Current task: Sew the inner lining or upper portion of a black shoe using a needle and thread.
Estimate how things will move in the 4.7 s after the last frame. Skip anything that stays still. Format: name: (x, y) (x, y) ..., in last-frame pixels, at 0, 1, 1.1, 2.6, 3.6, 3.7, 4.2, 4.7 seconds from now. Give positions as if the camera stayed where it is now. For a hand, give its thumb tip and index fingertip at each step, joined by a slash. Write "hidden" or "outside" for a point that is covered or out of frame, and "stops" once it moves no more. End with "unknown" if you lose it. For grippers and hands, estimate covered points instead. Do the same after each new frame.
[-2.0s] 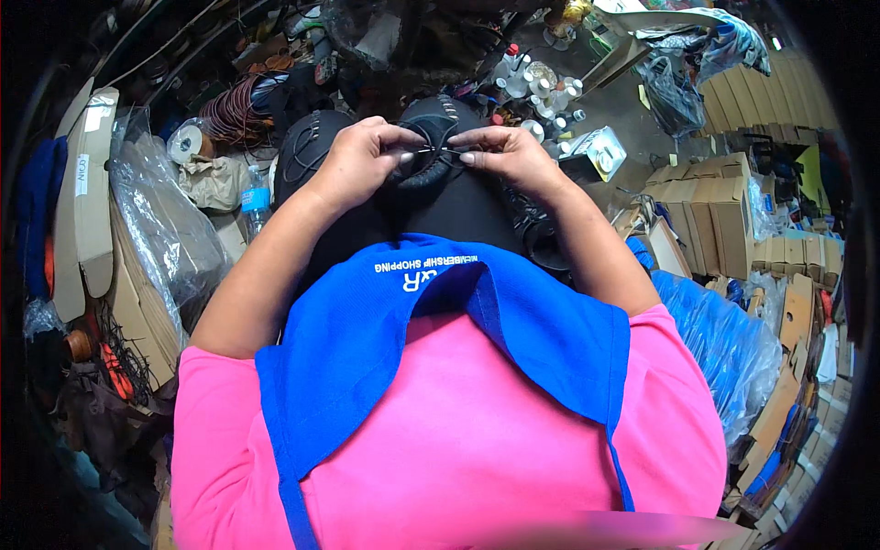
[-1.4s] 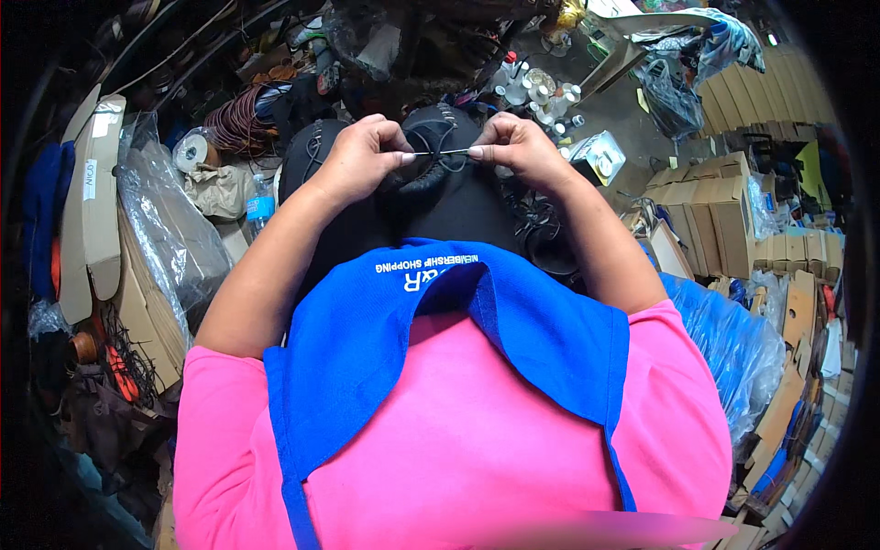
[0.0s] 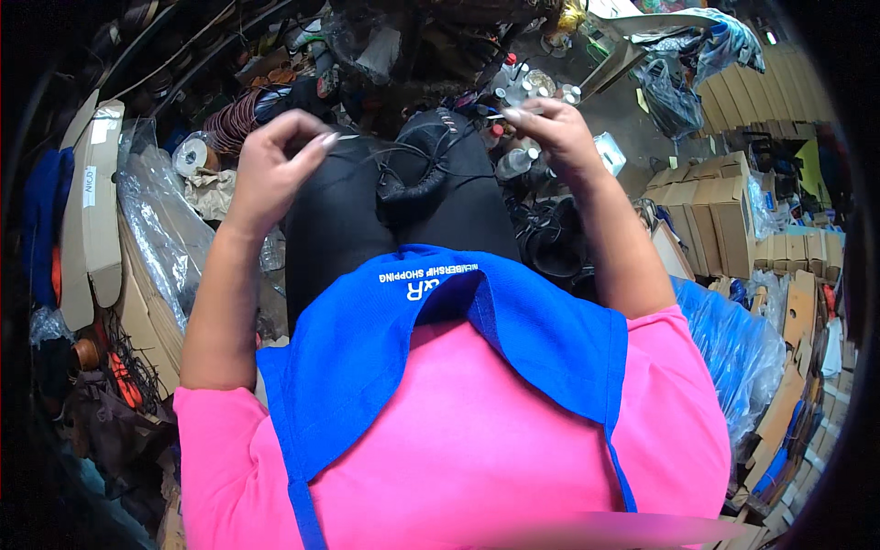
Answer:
silver sewing needle: (495, 114) (486, 152) (474, 148) (438, 158) hidden hidden (460, 153) hidden
black thread: (410, 148) (446, 155) (448, 155) (443, 144) (411, 158) (410, 149) (410, 148) (443, 134)
left hand: (327, 142)/(325, 142) (364, 151)/(369, 117) (395, 153)/(400, 120) (434, 153)/(438, 151) (360, 171)/(361, 152) (335, 131)/(339, 123) (309, 84)/(317, 114) (370, 184)/(369, 150)
right hand: (509, 112)/(504, 119) (526, 166)/(516, 153) (510, 159)/(500, 147) (466, 167)/(453, 156) (466, 172)/(471, 159) (468, 144)/(480, 136) (541, 127)/(541, 160) (472, 135)/(457, 97)

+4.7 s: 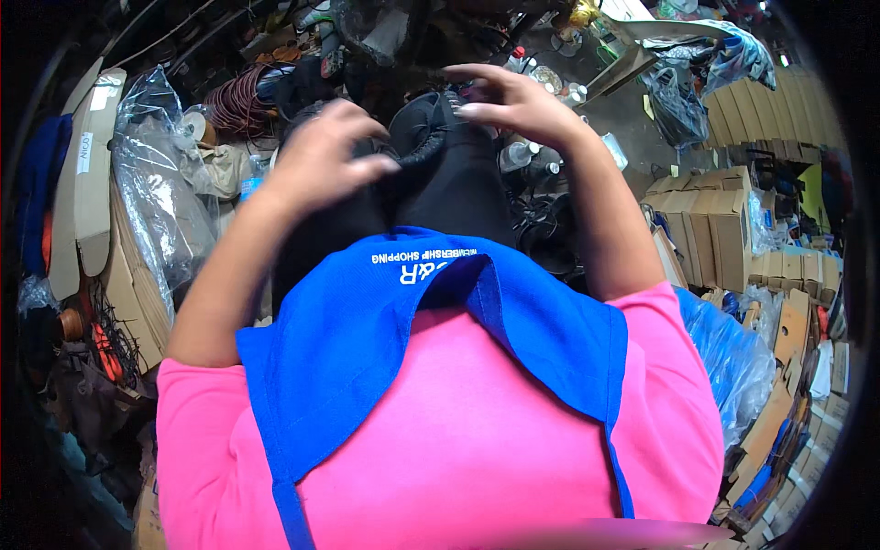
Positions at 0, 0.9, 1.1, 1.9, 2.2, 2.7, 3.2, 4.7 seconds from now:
black shoe upper: (415, 133) (417, 135) (411, 143) (411, 146) (414, 145) (414, 146) (415, 149) (417, 152)
silver sewing needle: hidden hidden (487, 107) (442, 137) stops
black thread: (443, 117) (436, 136) (450, 144) (436, 127) (443, 127) (439, 133) (436, 134) (434, 144)
left hand: (365, 162)/(366, 128) (418, 179)/(405, 163) (407, 159)/(399, 148) (416, 129)/(432, 123) (422, 132)/(440, 124) (421, 138)/(438, 128) (415, 123)/(429, 105) (388, 145)/(405, 133)
right hand: (473, 119)/(460, 81) (445, 149)/(477, 159) (499, 131)/(506, 142) (459, 138)/(454, 128) (466, 138)/(456, 128) (461, 143)/(449, 135) (452, 148)/(446, 136) (469, 145)/(449, 140)

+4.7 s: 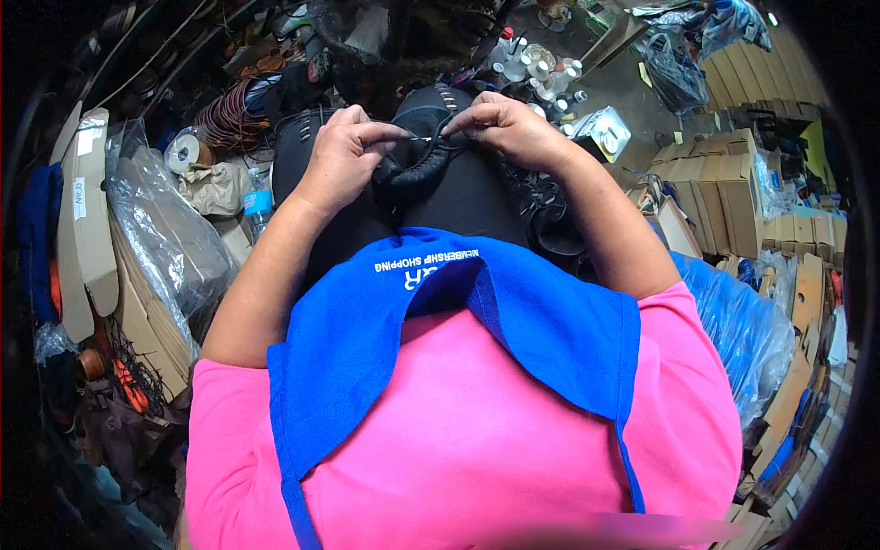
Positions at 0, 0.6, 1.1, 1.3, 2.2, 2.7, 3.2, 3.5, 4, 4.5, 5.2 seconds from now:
silver sewing needle: (436, 137) (439, 138) (416, 137) (406, 136) (347, 123) (302, 116) hidden hidden hidden hidden hidden
silver sewing needle: (419, 139) (418, 139) (438, 132) (446, 130) (478, 95) (499, 74) (581, 142) (556, 161) (441, 129) (435, 140) hidden
black thread: (432, 140) (428, 136) (435, 126) (426, 129) (419, 131) (414, 134) (405, 135) (407, 135) (437, 120) stops
left hand: (385, 146)/(401, 133) (394, 155)/(412, 132) (420, 144)/(419, 134) (395, 143)/(391, 136) (405, 142)/(405, 131) (281, 120)/(286, 123) (150, 204)/(146, 193) (215, 179)/(207, 153) (422, 131)/(420, 120) (420, 144)/(435, 133) (385, 150)/(388, 117)
right hand: (468, 138)/(447, 134) (462, 153)/(443, 134) (443, 140)/(447, 134) (457, 133)/(463, 129) (460, 135)/(457, 131) (518, 64)/(507, 68) (601, 151)/(600, 141) (574, 169)/(563, 159) (464, 125)/(455, 116) (464, 150)/(450, 141) (460, 119)/(452, 127)

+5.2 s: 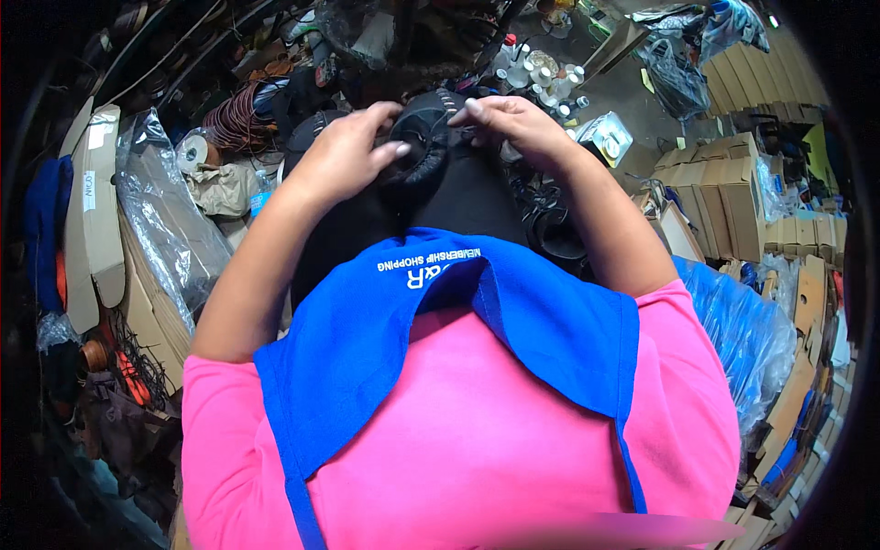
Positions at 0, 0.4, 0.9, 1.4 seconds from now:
black thread: (437, 126) (453, 116) (405, 145) (300, 182)
left hand: (390, 152)/(393, 119) (337, 71)/(370, 84) (301, 102)/(304, 118) (411, 189)/(407, 162)
right hand: (462, 121)/(455, 130) (508, 70)/(481, 81) (530, 110)/(517, 126) (428, 130)/(443, 119)

